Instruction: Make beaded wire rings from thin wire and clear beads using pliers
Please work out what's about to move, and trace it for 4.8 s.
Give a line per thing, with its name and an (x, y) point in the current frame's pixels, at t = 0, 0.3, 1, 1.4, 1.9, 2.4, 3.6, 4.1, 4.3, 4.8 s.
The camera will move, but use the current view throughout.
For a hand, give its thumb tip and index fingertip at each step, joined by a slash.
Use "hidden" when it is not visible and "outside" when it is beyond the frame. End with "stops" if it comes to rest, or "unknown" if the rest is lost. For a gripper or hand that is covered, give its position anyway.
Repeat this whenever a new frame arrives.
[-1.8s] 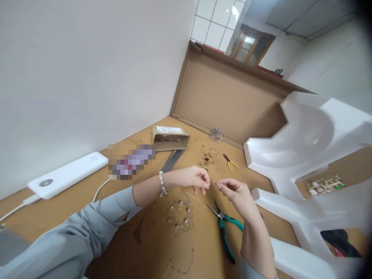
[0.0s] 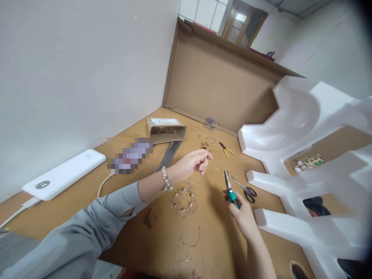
teal-handled pliers: (231, 194) (239, 181) (223, 172) (219, 171) (219, 171) (215, 159) (225, 169) (221, 169) stops
thin wire piece: (213, 160) (217, 170) (207, 163) (208, 154) (207, 153) (198, 151) (205, 151) stops
left hand: (209, 153)/(210, 160) (213, 166)/(213, 175) (206, 154)/(207, 163) (208, 153)/(209, 163) (206, 154)/(208, 163) (198, 152)/(201, 155) (203, 149)/(202, 156) stops
right hand: (226, 201)/(223, 195) (228, 187)/(227, 184) (218, 179)/(218, 174) (215, 179)/(214, 176) (215, 178)/(214, 177) (219, 162)/(220, 157) (223, 175)/(222, 170) (219, 176)/(216, 171) stops

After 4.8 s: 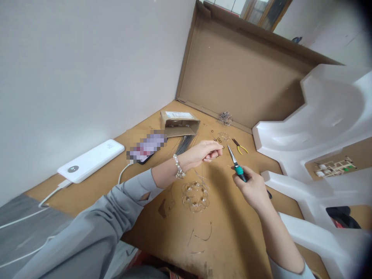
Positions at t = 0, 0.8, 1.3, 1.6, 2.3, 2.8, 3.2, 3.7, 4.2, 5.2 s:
teal-handled pliers: (238, 169) (232, 161) (232, 190) stops
thin wire piece: (223, 148) (216, 147) (224, 174) (225, 182) (228, 191) (229, 191) (228, 190) (224, 192) (214, 191) (207, 195)
beaded wire ring: (196, 196) (196, 196) (196, 196) (196, 196) (196, 196) (196, 196) (196, 196) (197, 197) (196, 202) (197, 207)
left hand: (223, 147)/(220, 154) (215, 149)/(215, 154) (225, 177)/(214, 181) (227, 188)/(214, 191) (223, 197)/(219, 197) (228, 193)/(225, 194) (227, 192)/(226, 193) (200, 196)/(198, 187) (200, 186)/(199, 190) (201, 193)/(204, 193)
right hand: (236, 176)/(232, 170) (239, 167)/(241, 157) (231, 192)/(235, 187) (230, 191)/(233, 184) (230, 197)/(227, 197) (229, 193)/(228, 196) (230, 192)/(228, 195) (226, 191)/(225, 194) (216, 192)/(214, 194) (212, 198)/(206, 198)

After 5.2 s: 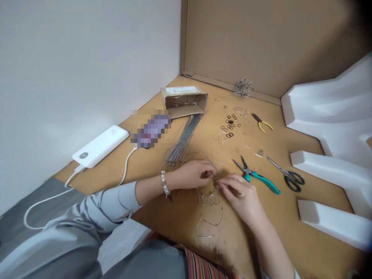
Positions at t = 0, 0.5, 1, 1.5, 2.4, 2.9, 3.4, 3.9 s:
beaded wire ring: (208, 191) (208, 192) (207, 193) (205, 185) (211, 195) stops
left hand: (210, 178)/(214, 178) (213, 180)/(218, 180) (218, 181)/(225, 176) (213, 168)/(216, 167) (217, 180)/(218, 180) (211, 182)/(214, 183) (212, 177)/(216, 180) (214, 176)/(218, 178)

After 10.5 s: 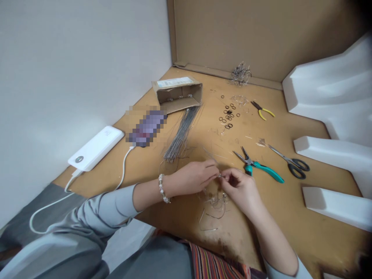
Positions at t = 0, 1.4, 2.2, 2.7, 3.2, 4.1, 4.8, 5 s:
left hand: (214, 176)/(213, 178) (212, 174)/(212, 176) (218, 175)/(220, 176) (214, 176)/(222, 179) (210, 175)/(223, 175) (211, 178)/(220, 179) (212, 180)/(215, 183) (209, 179)/(213, 184)

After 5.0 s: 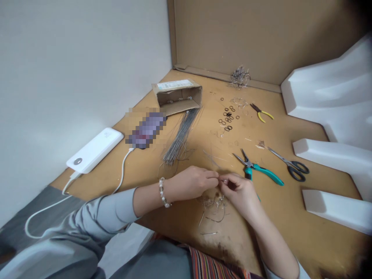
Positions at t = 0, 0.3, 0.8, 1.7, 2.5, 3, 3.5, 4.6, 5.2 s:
beaded wire ring: (212, 199) (212, 198) (209, 194) (207, 192) (210, 185) (209, 185) (210, 183) (208, 192) (204, 190)
left hand: (209, 182)/(213, 187) (210, 176)/(217, 181) (216, 173)/(214, 177) (218, 173)/(216, 177) (209, 165)/(209, 166) (206, 170)/(203, 174) (208, 167)/(205, 174) (212, 176)/(215, 175) (213, 172)/(213, 176)

